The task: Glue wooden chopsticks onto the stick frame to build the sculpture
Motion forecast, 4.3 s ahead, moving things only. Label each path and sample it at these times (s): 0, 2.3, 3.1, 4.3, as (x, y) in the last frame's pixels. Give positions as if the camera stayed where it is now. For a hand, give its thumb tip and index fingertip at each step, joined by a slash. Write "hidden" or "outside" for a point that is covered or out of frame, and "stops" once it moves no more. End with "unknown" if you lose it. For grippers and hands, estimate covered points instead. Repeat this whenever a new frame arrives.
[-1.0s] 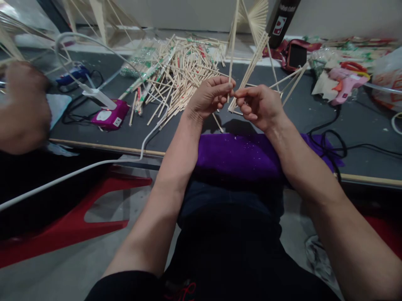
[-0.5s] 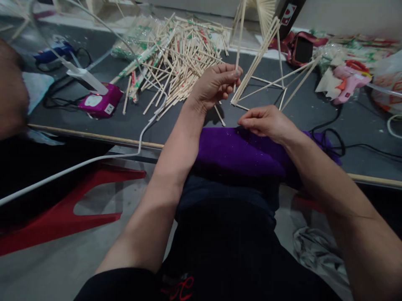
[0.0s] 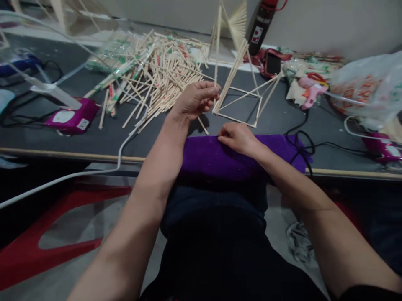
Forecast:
wooden chopstick: (218, 48) hidden hidden (262, 61)
left hand: (220, 91)/(219, 92) (178, 99)/(177, 97) (164, 105)/(165, 106) (234, 105)/(236, 111)
right hand: (220, 139)/(221, 140) (261, 140)/(253, 138) (205, 156)/(200, 136) (282, 18)/(281, 21)

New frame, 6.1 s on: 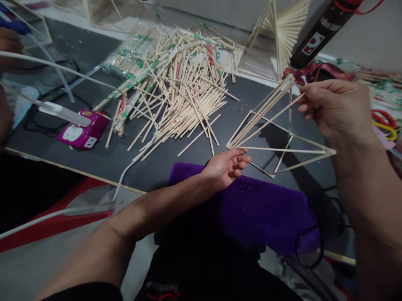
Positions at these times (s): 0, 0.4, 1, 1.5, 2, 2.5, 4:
wooden chopstick: (271, 120) (266, 122) (273, 121) (268, 120) (267, 121) (265, 120) (264, 116)
right hand: (303, 93)/(302, 91) (300, 94)/(300, 91) (304, 87)/(304, 85) (300, 89)/(300, 88) (299, 89)/(299, 90) (298, 91)/(297, 91) (291, 85)/(290, 88)

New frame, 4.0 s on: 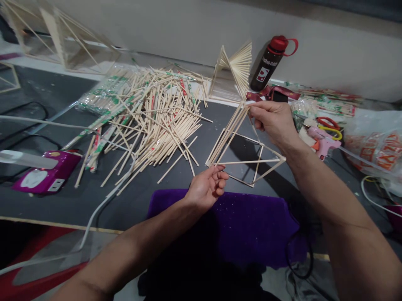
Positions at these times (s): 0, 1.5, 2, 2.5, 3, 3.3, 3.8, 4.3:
wooden chopstick: (233, 136) (232, 136) (231, 136) (233, 135) (234, 135) (234, 135) (239, 137) (246, 144)
left hand: (217, 167)/(223, 168) (219, 169)/(223, 167) (220, 168)/(223, 168) (220, 169)/(224, 168) (218, 169)/(224, 168) (217, 167)/(223, 168) (219, 171)/(223, 174) (220, 176)/(223, 181)
right hand: (249, 110)/(247, 112) (249, 110)/(242, 113) (250, 111)/(242, 110) (252, 111)/(244, 111) (254, 111)/(244, 108) (253, 110)/(245, 108) (259, 110)/(252, 107) (270, 115)/(264, 111)

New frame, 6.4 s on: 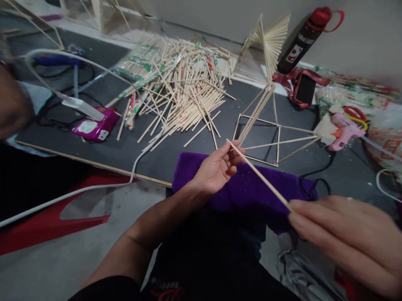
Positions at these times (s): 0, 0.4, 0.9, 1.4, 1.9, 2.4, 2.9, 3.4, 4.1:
wooden chopstick: (260, 176) (207, 176) (210, 163) (215, 160) (237, 138) (231, 139) (245, 137) (250, 129) (242, 127)
wooden stick frame: (267, 132) (267, 132) (268, 128) (268, 114) (272, 109) stops
left hand: (229, 144)/(237, 144) (213, 140)/(216, 144) (222, 131)/(225, 136) (230, 128)/(233, 133) (262, 105)/(262, 111) (258, 116)/(249, 122) (260, 131)/(260, 132) (259, 130)/(259, 130) (259, 118)/(253, 122)
right hand: (330, 271)/(317, 261) (265, 169)/(265, 170) (259, 156)/(259, 159) (254, 141)/(254, 144) (259, 144)/(256, 150) (253, 111)/(249, 114) (332, 63)/(324, 73) (278, 100)/(279, 111) (259, 107)/(252, 113)

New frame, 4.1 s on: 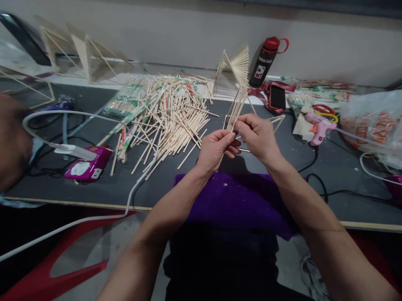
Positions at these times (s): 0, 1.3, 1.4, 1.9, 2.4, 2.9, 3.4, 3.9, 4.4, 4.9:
wooden chopstick: (227, 142) (229, 134) (239, 124) (241, 126) (234, 145) (259, 122) (269, 117) (266, 107) (265, 109) (254, 106)
left hand: (240, 132)/(237, 136) (236, 130)/(238, 134) (239, 133)/(241, 137) (239, 136)/(242, 137) (237, 133)/(238, 142) (244, 146)/(247, 147) (242, 146)/(246, 143) (238, 144)/(239, 142) (241, 148)/(242, 146) (216, 134)/(216, 128)
right hand: (238, 123)/(234, 128) (265, 108)/(258, 108) (264, 99)/(256, 100) (251, 102)/(252, 107) (247, 115)/(248, 119) (283, 90)/(282, 91) (299, 84)/(299, 87) (294, 82)/(287, 86) (284, 78)/(288, 78) (273, 81)/(274, 79)

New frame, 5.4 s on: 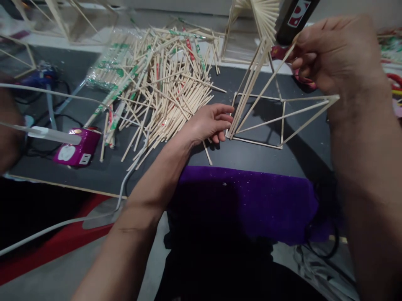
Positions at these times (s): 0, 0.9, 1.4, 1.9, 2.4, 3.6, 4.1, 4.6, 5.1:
wooden chopstick: (264, 89) (262, 88) (262, 85) (255, 90) (252, 93) (252, 88) (249, 90) stops
left hand: (230, 128)/(235, 112) (239, 132)/(241, 123) stops
right hand: (293, 45)/(298, 45) (287, 54)/(286, 53) (284, 54)/(282, 52) (279, 46)/(280, 46) (268, 47)/(275, 50) (267, 49)/(264, 52) (265, 50)/(266, 50) (263, 53)/(264, 54) (263, 51)/(259, 52)

